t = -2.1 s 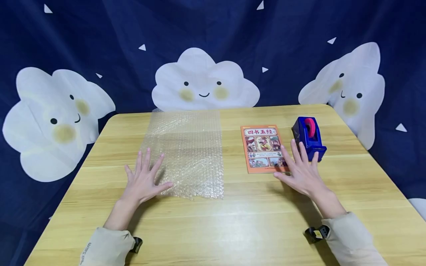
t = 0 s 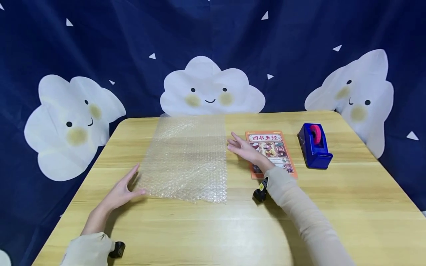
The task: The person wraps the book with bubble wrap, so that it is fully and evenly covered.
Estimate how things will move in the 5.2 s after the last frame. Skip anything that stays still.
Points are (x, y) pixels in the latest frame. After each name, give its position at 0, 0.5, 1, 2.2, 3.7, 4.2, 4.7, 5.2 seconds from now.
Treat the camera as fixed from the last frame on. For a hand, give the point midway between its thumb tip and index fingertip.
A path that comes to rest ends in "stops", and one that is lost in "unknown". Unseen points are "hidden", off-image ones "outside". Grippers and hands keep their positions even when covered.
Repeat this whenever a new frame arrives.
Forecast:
clear bubble wrap sheet: (189, 154) (190, 155) (189, 157) (193, 157) (196, 162) stops
right hand: (229, 139) (225, 138) (225, 138) (225, 142) (231, 150) stops

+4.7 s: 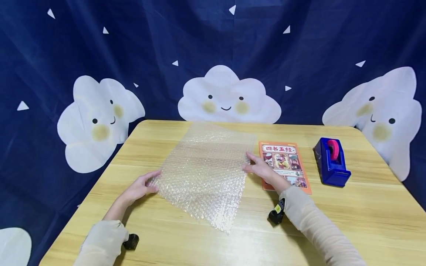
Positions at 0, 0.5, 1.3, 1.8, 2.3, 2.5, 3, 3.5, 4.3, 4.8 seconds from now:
left hand: (157, 181) (157, 181) (158, 181) (158, 180) (157, 179) (157, 179) (157, 178) (160, 173) (221, 161) (245, 165)
right hand: (244, 159) (245, 160) (245, 162) (247, 163) (246, 165) (247, 165) (252, 163) (255, 162) (275, 163) (289, 164)

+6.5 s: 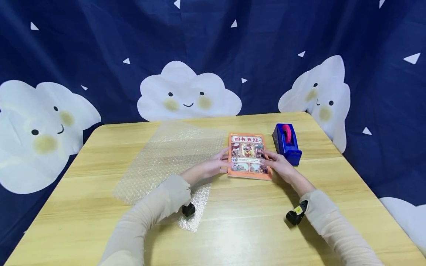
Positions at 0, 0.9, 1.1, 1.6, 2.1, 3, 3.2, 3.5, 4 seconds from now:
orange illustrated book: (248, 155) (248, 153) (249, 149) (240, 147) (225, 150) (199, 153) (191, 155) (180, 157) (171, 160)
left hand: (230, 156) (236, 156) (238, 152) (224, 152) (207, 156) (179, 158) (171, 159) (160, 162) (152, 165)
right hand: (262, 157) (262, 156) (263, 153) (255, 148) (241, 149) (215, 151) (206, 152) (196, 154) (186, 157)

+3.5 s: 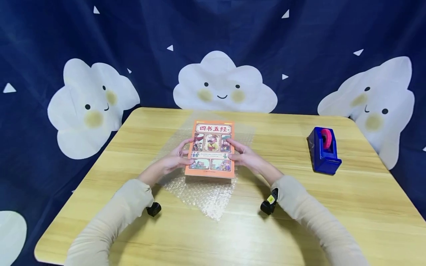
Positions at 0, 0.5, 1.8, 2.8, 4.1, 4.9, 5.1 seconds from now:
orange illustrated book: (212, 148) (202, 149) (204, 152) stops
left hand: (192, 151) (184, 152) (187, 158) stops
right hand: (227, 147) (216, 149) (218, 152) (220, 153) stops

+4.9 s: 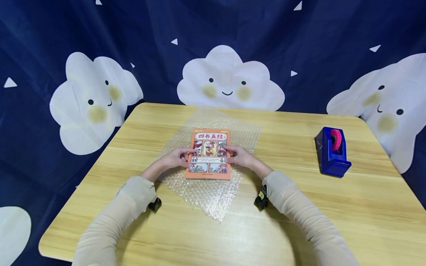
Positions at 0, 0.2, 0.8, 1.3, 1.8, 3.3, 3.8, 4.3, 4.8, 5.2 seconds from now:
right hand: (223, 154) (223, 155) (223, 156) (224, 167) (226, 175) (224, 173) (224, 165) (227, 161) stops

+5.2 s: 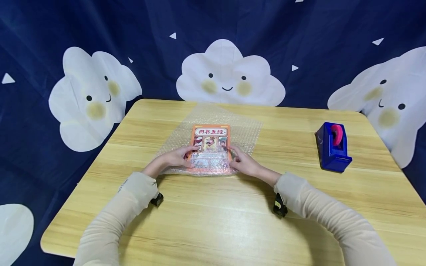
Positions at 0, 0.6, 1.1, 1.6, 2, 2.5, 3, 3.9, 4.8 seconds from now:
left hand: (195, 157) (197, 157) (201, 156) (208, 157) stops
right hand: (227, 155) (219, 161) (218, 161) (219, 161) (220, 154) (224, 122) (226, 117) (227, 113) (225, 123)

